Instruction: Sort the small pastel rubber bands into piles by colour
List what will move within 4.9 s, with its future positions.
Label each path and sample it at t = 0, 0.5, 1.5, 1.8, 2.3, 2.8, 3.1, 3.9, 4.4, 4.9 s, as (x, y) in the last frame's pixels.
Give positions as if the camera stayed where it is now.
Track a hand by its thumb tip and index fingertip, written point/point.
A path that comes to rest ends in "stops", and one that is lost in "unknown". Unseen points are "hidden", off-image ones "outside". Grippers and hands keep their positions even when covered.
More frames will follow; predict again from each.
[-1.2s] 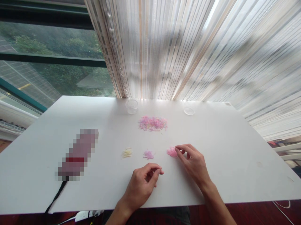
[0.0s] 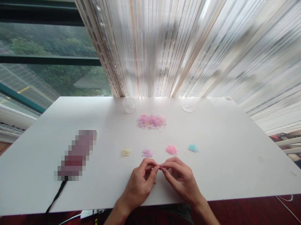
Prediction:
pink rubber band: (159, 166) (160, 166) (163, 167) (171, 154) (175, 147) hidden hidden hidden hidden hidden
small bunch of pastel rubber bands: hidden hidden hidden hidden hidden hidden hidden (153, 118) (161, 122) (160, 123)
left hand: (158, 168)/(157, 169) (158, 167)/(158, 168) (159, 167)/(159, 170) (158, 167)/(156, 165) (158, 169)/(159, 167) (154, 156)/(156, 159) (150, 126)/(154, 123) (152, 118)/(154, 119) (162, 123)/(161, 128) (158, 123)/(158, 127)
right hand: (163, 168)/(160, 168) (165, 167)/(162, 167) (167, 166)/(164, 169) (173, 155)/(171, 156) (177, 149)/(174, 149) (178, 137)/(174, 138) (167, 119)/(164, 119) (167, 123)/(163, 124) stops

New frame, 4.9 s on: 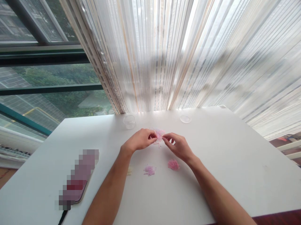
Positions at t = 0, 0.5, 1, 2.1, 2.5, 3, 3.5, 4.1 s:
small bunch of pastel rubber bands: (159, 139) (158, 141) (157, 144) (158, 144) (159, 146) (156, 146) (159, 149) (164, 149)
pink rubber band: hidden hidden hidden hidden (164, 145) (171, 158) hidden hidden
left hand: (157, 139)/(158, 142) (155, 140)/(155, 144) (154, 145)/(156, 147) (157, 145)/(157, 148) (160, 146)/(159, 151) (155, 147)/(155, 147) (159, 150)/(159, 150) (166, 149)/(163, 149)
right hand: (164, 138)/(161, 140) (162, 141)/(161, 144) (162, 143)/(161, 148) (163, 145)/(162, 148) (165, 145)/(165, 148) (175, 158)/(173, 160) (176, 160)/(172, 161) (166, 151)/(168, 154)

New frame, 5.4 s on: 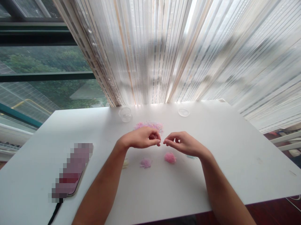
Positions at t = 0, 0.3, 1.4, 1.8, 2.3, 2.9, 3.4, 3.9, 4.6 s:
small bunch of pastel rubber bands: (160, 142) (160, 143) (159, 144) (157, 142) (156, 141) (155, 140) (154, 139) (153, 139) (156, 140)
pink rubber band: (163, 143) (163, 142) (165, 144) (170, 157) hidden hidden hidden hidden hidden
left hand: (160, 144)/(160, 146) (161, 144)/(160, 146) (157, 146)/(159, 147) (158, 143)/(157, 144) (155, 142)/(155, 142) (151, 143)/(152, 144) (151, 142)/(151, 144) (150, 142)/(150, 144) (153, 142)/(155, 144)
right hand: (164, 142)/(164, 147) (165, 141)/(164, 147) (167, 145)/(166, 148) (175, 160)/(176, 163) (170, 149)/(177, 152) (161, 142)/(158, 141) (161, 140)/(159, 142) (159, 141)/(155, 142) (160, 141)/(160, 143)

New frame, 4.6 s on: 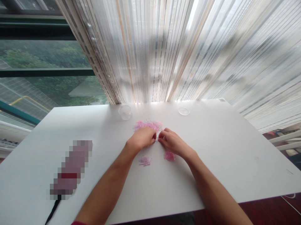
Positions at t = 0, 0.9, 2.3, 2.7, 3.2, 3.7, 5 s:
small bunch of pastel rubber bands: (156, 138) (156, 135) (153, 134) (153, 143) (154, 175) (153, 185) (154, 183)
pink rubber band: hidden (161, 134) (171, 152) hidden hidden hidden hidden
blue rubber band: hidden hidden hidden hidden hidden (154, 186) (193, 154)
left hand: (153, 140)/(154, 142) (155, 137)/(158, 138) (151, 136)/(154, 138) (150, 147)/(154, 148) (152, 177)/(155, 173) (151, 185)/(154, 184) (152, 184)/(154, 184)
right hand: (160, 139)/(159, 141) (162, 136)/(160, 136) (171, 148)/(171, 151) (175, 161)/(176, 163) (163, 177)/(160, 171) (158, 186)/(156, 190) (194, 154)/(194, 155)

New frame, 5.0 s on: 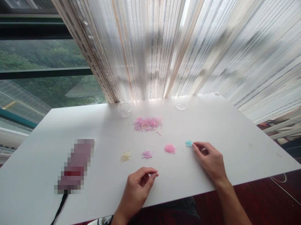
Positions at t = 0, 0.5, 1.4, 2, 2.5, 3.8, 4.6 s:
blue rubber band: hidden hidden (156, 169) (162, 167) (196, 144) hidden hidden
yellow rubber band: hidden hidden hidden (155, 169) (158, 171) (123, 156) hidden
left hand: (155, 173)/(157, 174) (155, 172)/(153, 172) (153, 172)/(153, 170) (152, 171)/(153, 168) (156, 174)/(156, 173) (122, 157)/(121, 157) (124, 161)/(124, 160)
right hand: (193, 144)/(193, 145) (172, 165)/(168, 165) (159, 168)/(157, 172) (166, 168)/(163, 170) (198, 144)/(197, 145) (198, 145)/(197, 146) (190, 148)/(187, 149)

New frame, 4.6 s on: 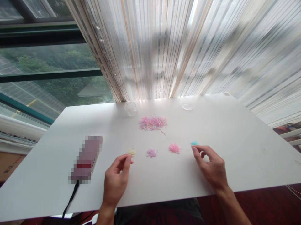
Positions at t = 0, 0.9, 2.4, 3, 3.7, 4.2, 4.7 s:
pink rubber band: (163, 133) (161, 136) (158, 167) (157, 167) (157, 166) (157, 165) (180, 148)
left hand: (129, 157)/(130, 157) (143, 163)/(145, 164) (154, 170)/(156, 170) (154, 168)/(156, 169) (154, 168)/(155, 168) (153, 165)/(154, 166) (153, 166)/(155, 165)
right hand: (195, 148)/(192, 150) (162, 137)/(162, 142) (163, 167)/(161, 168) (159, 170)/(158, 168) (160, 166)/(159, 167) (161, 166)/(160, 167) (183, 150)/(180, 149)

